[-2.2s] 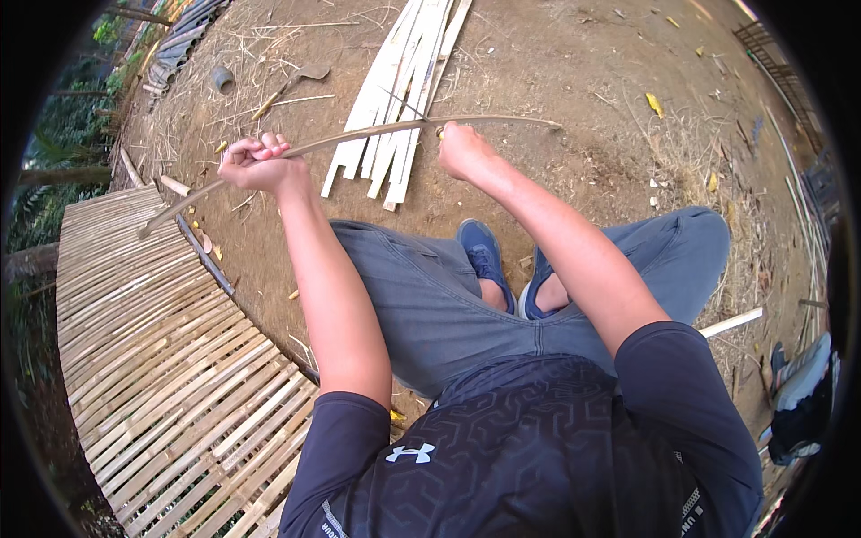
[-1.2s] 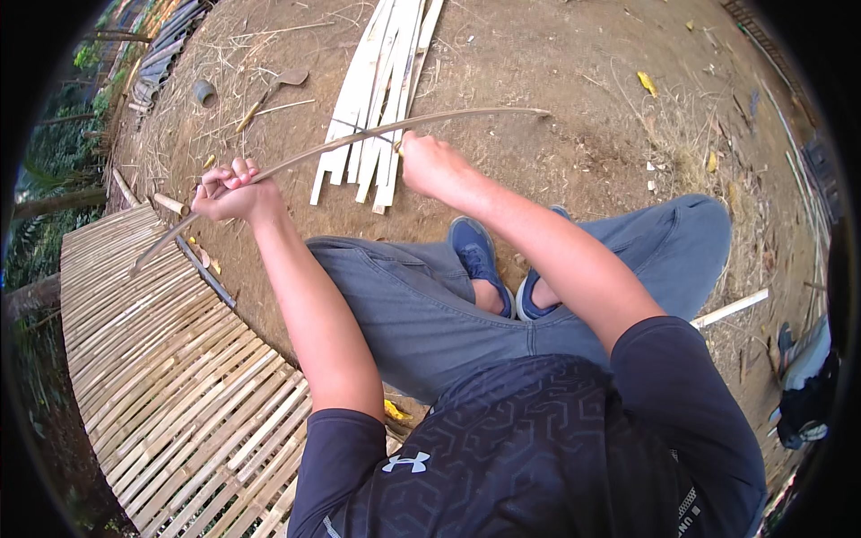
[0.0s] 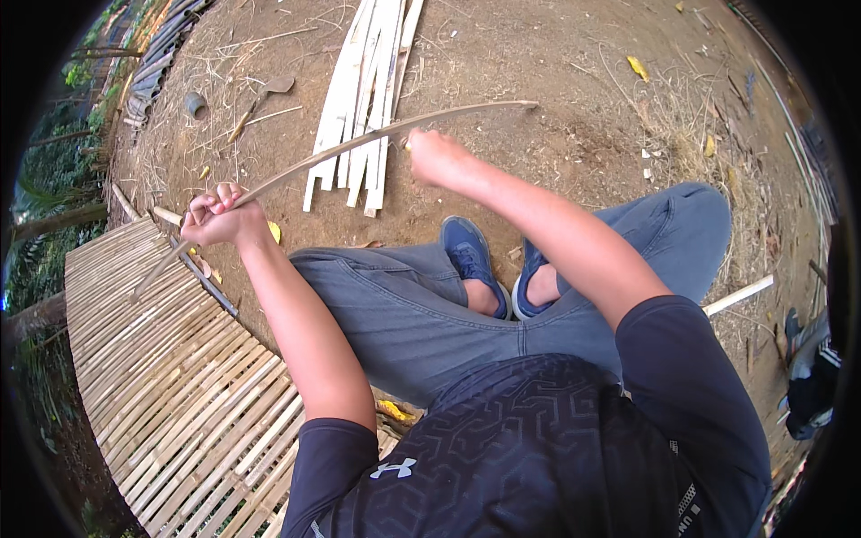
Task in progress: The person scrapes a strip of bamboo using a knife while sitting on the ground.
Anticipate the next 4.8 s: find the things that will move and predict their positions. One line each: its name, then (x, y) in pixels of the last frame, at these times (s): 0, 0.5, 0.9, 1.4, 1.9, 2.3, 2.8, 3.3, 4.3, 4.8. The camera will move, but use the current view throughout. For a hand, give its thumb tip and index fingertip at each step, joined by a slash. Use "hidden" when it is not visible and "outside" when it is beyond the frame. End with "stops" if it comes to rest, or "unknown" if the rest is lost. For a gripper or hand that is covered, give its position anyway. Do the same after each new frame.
long bamboo strip: (334, 152) (341, 148) (343, 142) (347, 140) (349, 135) (337, 82) (355, 1) (349, 15) outside outside
knife with yellow handle: (396, 137) (441, 116) (445, 119) (486, 111) (550, 100) (548, 60) (523, 47) (481, 70) outside outside
left hand: (189, 212)/(209, 204) (188, 215)/(209, 205) (187, 210)/(207, 201) (185, 214)/(207, 204) (181, 206)/(204, 194) (160, 105)/(184, 101) outside outside unknown
right hand: (432, 155)/(428, 147) (458, 146)/(457, 142) (457, 148)/(456, 150) (492, 147)/(490, 143) (555, 123)/(555, 126) (531, 82)/(537, 88) (491, 36)/(494, 49) (477, 49)/(467, 56) (412, 4)/outside (387, 20)/outside

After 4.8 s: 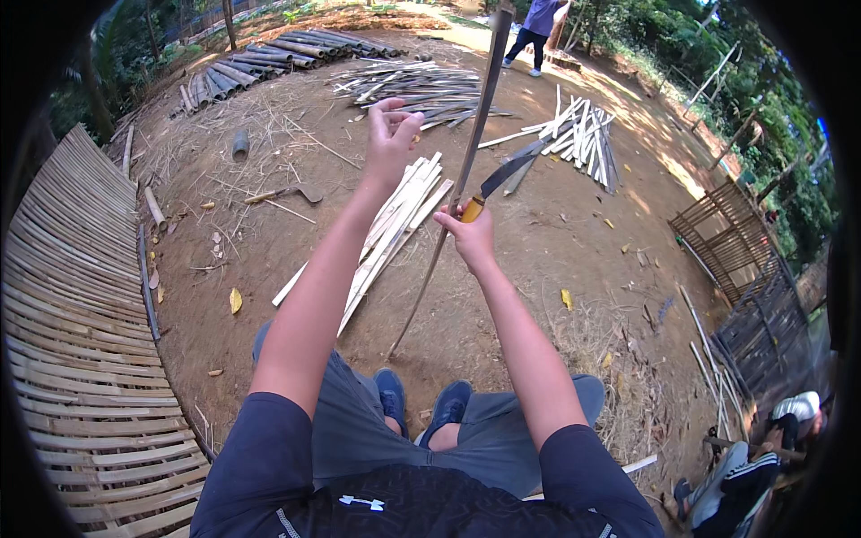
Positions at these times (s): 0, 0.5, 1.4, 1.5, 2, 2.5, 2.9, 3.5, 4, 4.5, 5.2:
long bamboo strip: (464, 175) (535, 191) (391, 201) (397, 206) (381, 246) (364, 255) (364, 271) (363, 276) (363, 278) stops
knife with yellow handle: (484, 192) (603, 156) (508, 208) (504, 222) (460, 276) (431, 284) (414, 289) (401, 298) (398, 291) (400, 293) (436, 309)
left hand: (418, 116)/(409, 110) (458, 269)/(457, 270) (368, 182)/(366, 178) (368, 182)/(369, 182) (323, 198)/(357, 215) (302, 216)/(351, 213) (335, 223)/(333, 251) (323, 227)/(323, 249) stops
right hand: (441, 216)/(463, 209) (560, 153)/(578, 163) (476, 201)/(480, 202) (469, 214)/(471, 215) (437, 278)/(437, 284) (436, 296)/(444, 303) (411, 306)/(420, 311) (401, 313)/(408, 317) (403, 315)/(405, 314) (415, 317)/(415, 316) (440, 324)/(443, 324)

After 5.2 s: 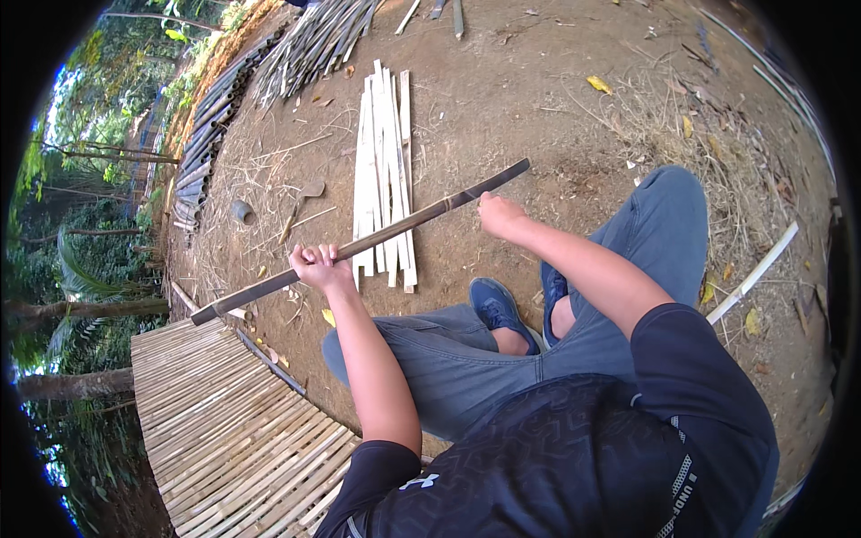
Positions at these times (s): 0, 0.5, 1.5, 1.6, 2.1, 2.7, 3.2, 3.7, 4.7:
long bamboo strip: (373, 239) (376, 236) (385, 232) stops
knife with yellow handle: (471, 196) (467, 200) (466, 200) (473, 197) (464, 194) (471, 196) (500, 180) (487, 185) (504, 180)
right hand: (484, 207)/(491, 203) (481, 204)/(488, 196) (480, 210)/(486, 206) (483, 208)/(489, 205) (480, 204)/(486, 203) (489, 210)/(490, 206) (499, 197)/(504, 198) (497, 196)/(500, 199) (515, 187)/(521, 184)

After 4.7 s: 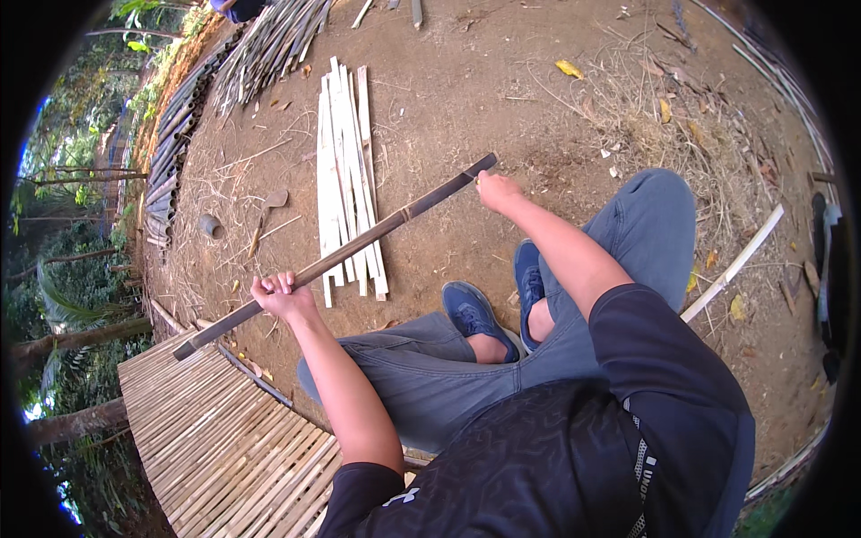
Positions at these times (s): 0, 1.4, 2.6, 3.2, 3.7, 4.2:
long bamboo strip: (350, 249) (318, 255) (317, 265) (320, 255) (320, 265) (319, 263)
knife with yellow handle: (471, 176) (456, 204) (445, 210) (477, 198) (462, 209) (463, 205)
left hand: (251, 276)/(267, 287) (243, 259)/(262, 283) (244, 265)/(263, 289) (247, 256)/(265, 282) (247, 265)/(265, 286) (247, 265)/(263, 286)
right hand: (483, 183)/(490, 179) (461, 219)/(469, 216) (462, 217)/(468, 215) (483, 213)/(490, 210) (479, 220)/(484, 217) (469, 214)/(475, 211)

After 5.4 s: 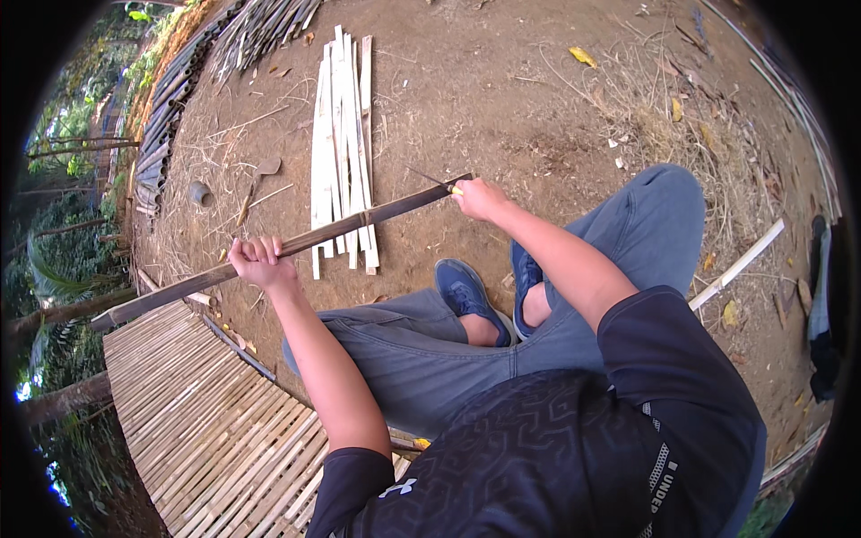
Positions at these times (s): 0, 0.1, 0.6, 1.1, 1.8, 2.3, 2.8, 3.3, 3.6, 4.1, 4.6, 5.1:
knife with yellow handle: (445, 184) (453, 185) (450, 187) (485, 184) (479, 173) (467, 187) (468, 197) (466, 195) (481, 192) (478, 191) (481, 193) (487, 188)
left hand: (235, 241)/(251, 263) (235, 238)/(251, 260) (237, 240)/(253, 262) (236, 231)/(251, 255) (213, 266)/(250, 244) (233, 255)/(259, 251) (233, 258)/(262, 254) (233, 253)/(262, 250) (234, 252)/(263, 248) (232, 252)/(262, 247) (234, 257)/(263, 252) (231, 245)/(261, 242)
right hand: (457, 200)/(461, 195) (461, 196)/(466, 192) (458, 200)/(465, 197) (490, 197)/(497, 196) (487, 187)/(496, 187) (471, 199)/(480, 196) (469, 210)/(474, 204) (474, 206)/(482, 203) (481, 201)/(489, 198) (478, 206)/(486, 201) (476, 205)/(484, 202) (488, 198)/(497, 195)

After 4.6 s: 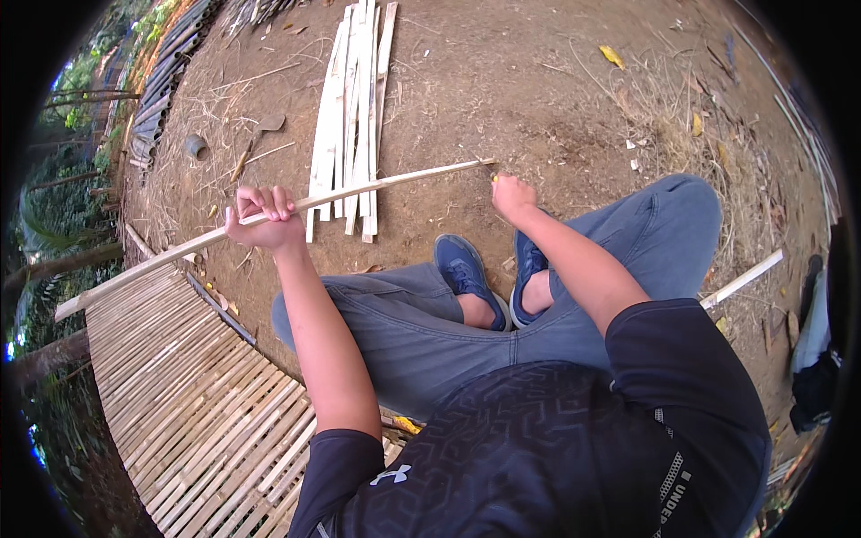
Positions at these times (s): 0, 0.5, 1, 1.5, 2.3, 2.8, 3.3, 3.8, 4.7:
knife with yellow handle: (491, 172) (497, 168) (494, 170) (489, 168) (475, 172) (421, 191) (432, 186) (459, 181) (489, 179)
right hand: (485, 184)/(493, 182) (498, 178)/(507, 177) (498, 180)/(505, 179) (496, 184)/(504, 182) (478, 183)/(488, 179) (439, 202)/(448, 196) (441, 198)/(451, 195) (471, 196)/(474, 190) (493, 192)/(498, 189)

